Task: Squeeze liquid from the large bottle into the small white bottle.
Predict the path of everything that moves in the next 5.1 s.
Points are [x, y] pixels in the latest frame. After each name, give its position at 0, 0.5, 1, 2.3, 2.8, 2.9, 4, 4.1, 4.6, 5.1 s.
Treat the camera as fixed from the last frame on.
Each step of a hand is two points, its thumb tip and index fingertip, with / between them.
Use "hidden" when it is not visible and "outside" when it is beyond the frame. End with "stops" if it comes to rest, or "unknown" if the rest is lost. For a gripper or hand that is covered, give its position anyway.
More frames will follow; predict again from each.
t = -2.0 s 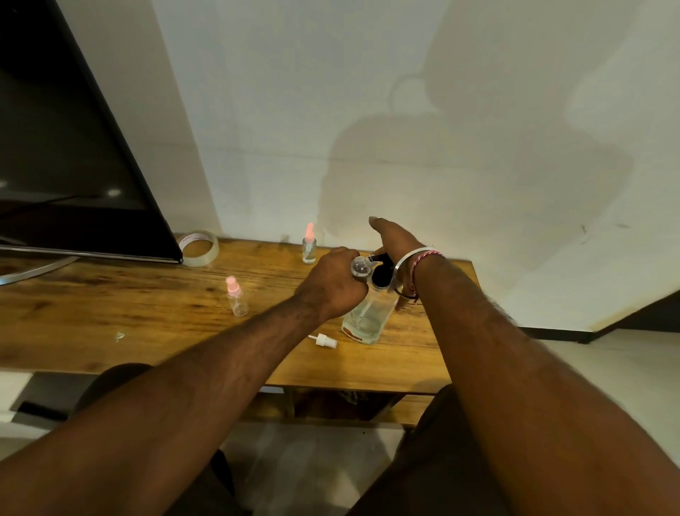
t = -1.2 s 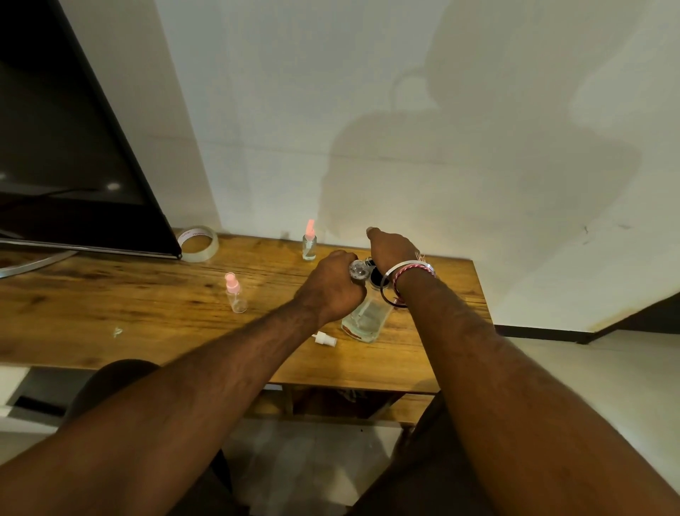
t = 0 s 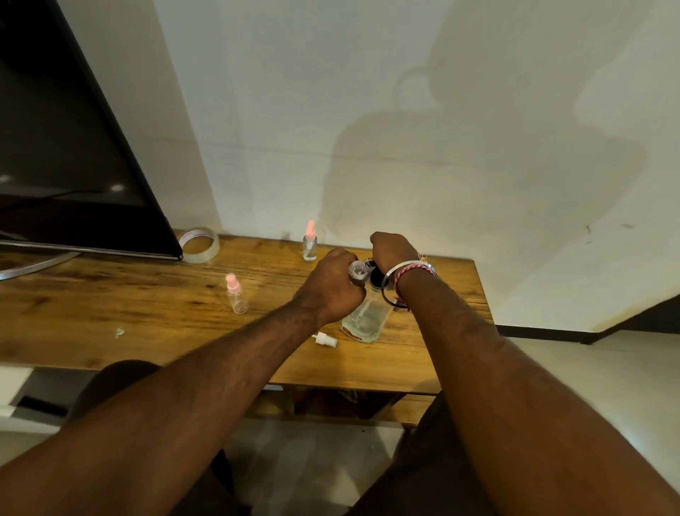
right hand: [380, 254]/[378, 245] [383, 245]/[380, 243] [378, 255]/[378, 253] [380, 253]/[376, 254] [384, 237]/[383, 242] [382, 240]/[380, 244] [379, 252]/[378, 248] [379, 251]/[379, 251] [371, 237]/[371, 241] [376, 238]/[374, 247]

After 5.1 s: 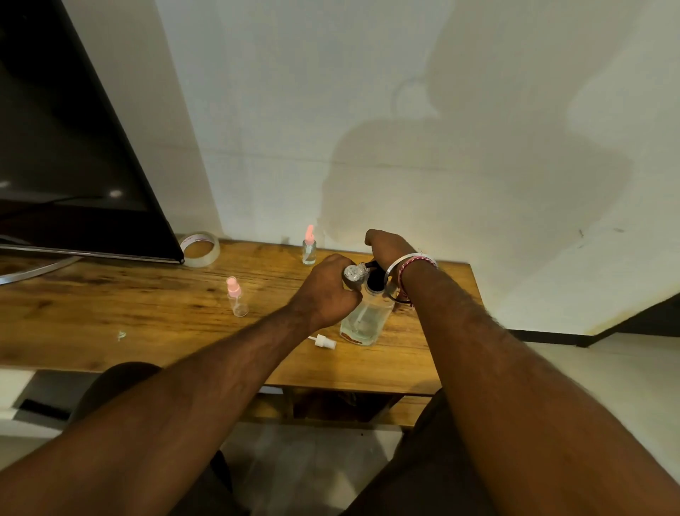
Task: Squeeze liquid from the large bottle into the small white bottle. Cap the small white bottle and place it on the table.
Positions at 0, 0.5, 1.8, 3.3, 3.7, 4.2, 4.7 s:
small clear bottle for the white spray cap: [353, 278] [354, 277] [353, 278] [327, 323] [301, 350] [283, 354] [286, 349]
white spray cap with dip tube: [324, 342] [324, 342] [324, 342] hidden [321, 348] [309, 343] [314, 343]
left hand: [354, 295]/[359, 284] [355, 295]/[360, 278] [356, 294]/[358, 278] [341, 338]/[337, 326] [315, 359]/[312, 345] [299, 357]/[291, 345] [301, 354]/[297, 345]
right hand: [374, 242]/[372, 251] [376, 242]/[374, 257] [382, 243]/[381, 251] [404, 307]/[397, 316] [331, 352]/[328, 361] [307, 346]/[307, 326] [316, 347]/[308, 332]

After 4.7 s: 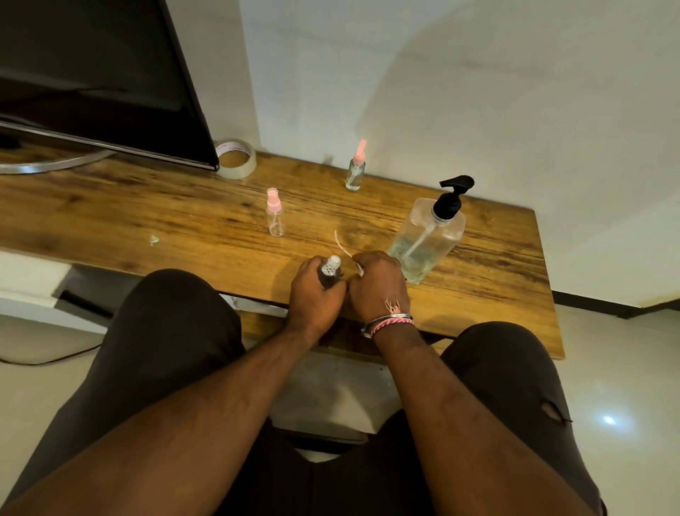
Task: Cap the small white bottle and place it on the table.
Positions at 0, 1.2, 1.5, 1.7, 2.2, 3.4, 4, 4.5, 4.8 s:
small clear bottle for the white spray cap: [328, 275] [335, 275] [335, 276] [337, 277] [342, 278] stops
white spray cap with dip tube: [360, 271] [388, 261] [378, 256] [366, 262] [375, 262] [357, 261] stops
left hand: [343, 282]/[340, 271] [349, 284]/[347, 270] [350, 285]/[347, 272] [351, 286]/[348, 266] [363, 285]/[359, 272] [367, 282]/[367, 265] [369, 277]/[372, 266] stops
right hand: [360, 276]/[352, 260] [392, 252]/[384, 239] [387, 260]/[375, 251] [374, 266]/[362, 259] [369, 270]/[356, 237] [354, 272]/[359, 230] [341, 270]/[352, 257] [348, 272]/[350, 258] [342, 269]/[356, 259]

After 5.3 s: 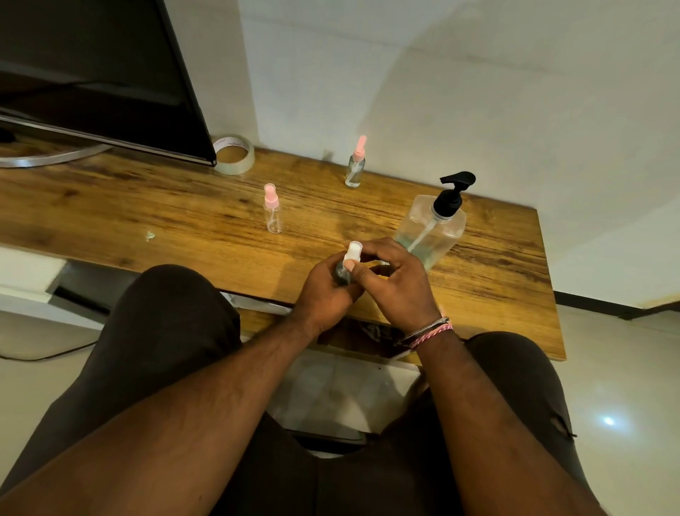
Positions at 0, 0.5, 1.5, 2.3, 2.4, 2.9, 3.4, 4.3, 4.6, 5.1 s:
left hand: [369, 278]/[368, 265] [367, 278]/[369, 260] [366, 278]/[367, 263] [370, 276]/[376, 263] [370, 276]/[375, 263] [372, 277]/[369, 268] [372, 277]/[371, 279] [367, 282]/[368, 276] [368, 275]/[371, 268] [365, 277]/[363, 276]
right hand: [350, 263]/[351, 244] [342, 264]/[359, 255] [339, 271]/[351, 258] [336, 271]/[349, 261] [344, 270]/[348, 260] [341, 264]/[351, 253] [335, 262]/[350, 258] [344, 271]/[343, 258] [337, 267]/[352, 259] [337, 268]/[344, 243]

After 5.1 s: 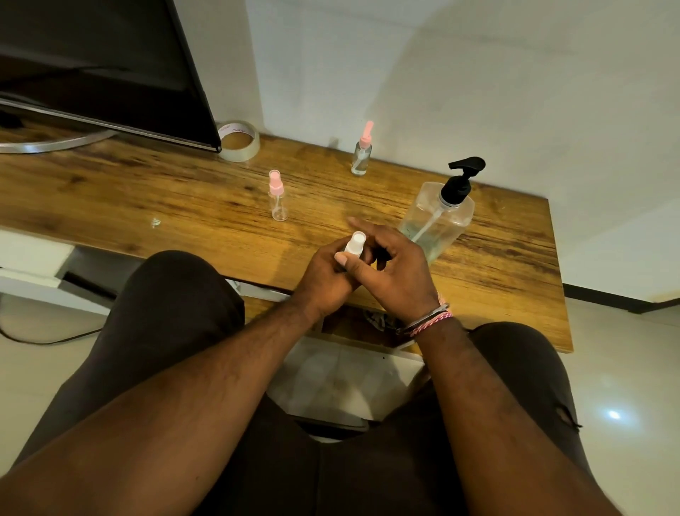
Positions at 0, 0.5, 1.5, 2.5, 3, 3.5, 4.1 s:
small clear bottle for the white spray cap: [345, 264] [351, 263] [355, 274] [352, 266] [355, 253] [349, 241] [309, 192]
white spray cap with dip tube: [356, 244] [361, 242] [369, 253] [364, 243] [361, 237] [355, 223] [307, 174]
left hand: [369, 265]/[367, 264] [373, 275]/[373, 268] [369, 301]/[371, 294] [370, 279]/[374, 273] [376, 282]/[364, 238] [342, 251]/[341, 227] [296, 200]/[245, 177]
right hand: [341, 255]/[348, 230] [348, 251]/[353, 249] [341, 249]/[371, 262] [350, 236]/[368, 260] [337, 258]/[364, 248] [337, 242]/[353, 230] [300, 195]/[315, 184]

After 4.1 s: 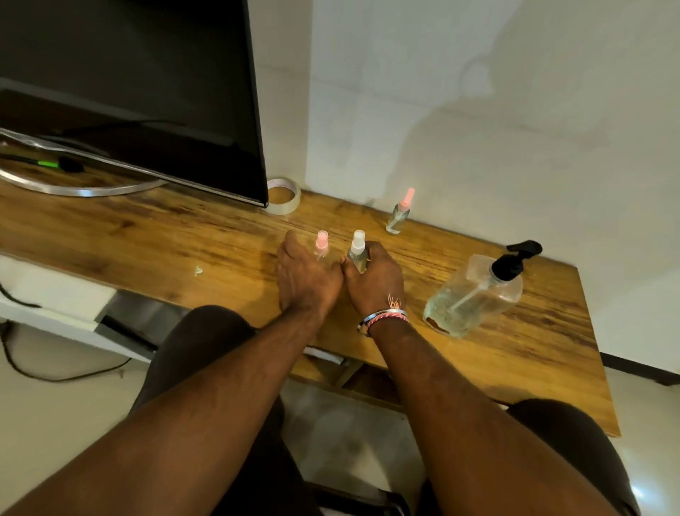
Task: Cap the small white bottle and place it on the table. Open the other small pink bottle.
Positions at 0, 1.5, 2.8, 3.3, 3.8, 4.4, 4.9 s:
small clear bottle for the white spray cap: [358, 257] [359, 204] [374, 219] stops
white spray cap with dip tube: [358, 240] [363, 185] [378, 197] stops
small clear spray bottle with pink cap: [321, 251] [334, 228] [392, 330] [390, 321] [390, 317] stops
left hand: [338, 259]/[291, 234] [348, 226]/[336, 227] [389, 332]/[382, 321] [393, 332]/[388, 332] [401, 320]/[397, 316] [397, 325]/[394, 322] [393, 325]/[384, 322]
right hand: [345, 257]/[359, 246] [349, 220]/[364, 209] [401, 312]/[411, 346] [385, 302]/[402, 324] [382, 316]/[390, 306] [388, 315]/[392, 296] [393, 307]/[400, 309]

